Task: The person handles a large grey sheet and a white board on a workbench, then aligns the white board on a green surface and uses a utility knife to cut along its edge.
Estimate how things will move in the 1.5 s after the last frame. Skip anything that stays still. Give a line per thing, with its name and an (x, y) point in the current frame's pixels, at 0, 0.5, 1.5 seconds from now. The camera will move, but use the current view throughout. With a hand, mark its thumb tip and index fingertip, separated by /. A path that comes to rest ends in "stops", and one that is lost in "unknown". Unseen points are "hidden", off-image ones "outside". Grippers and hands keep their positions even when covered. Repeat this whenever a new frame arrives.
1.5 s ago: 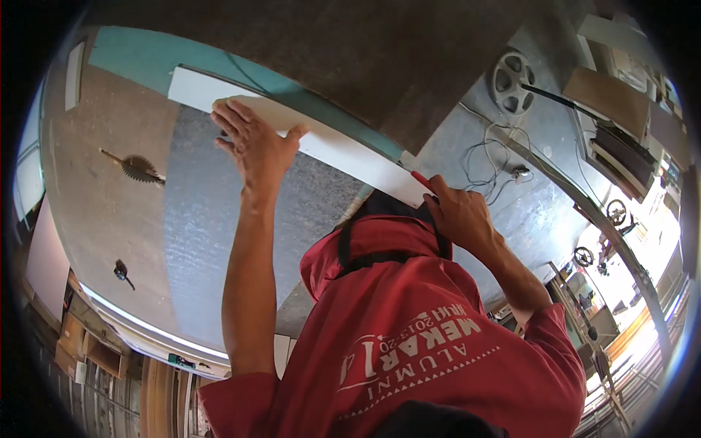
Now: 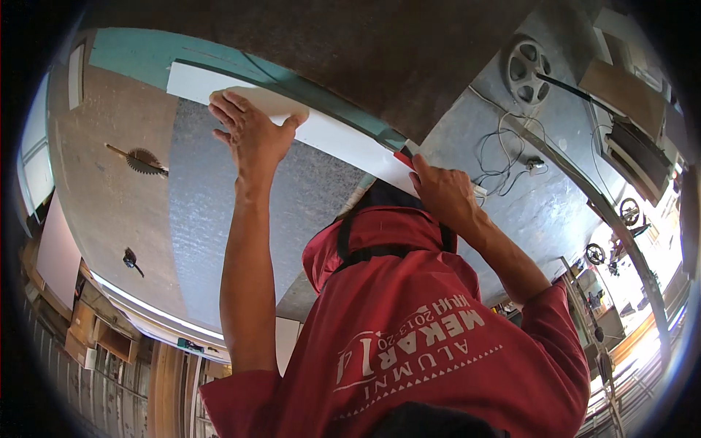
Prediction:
red utility knife: (406, 161) (432, 162) (529, 198)
right hand: (413, 176)/(421, 167) (429, 187)/(441, 174) (513, 193)/(525, 185)

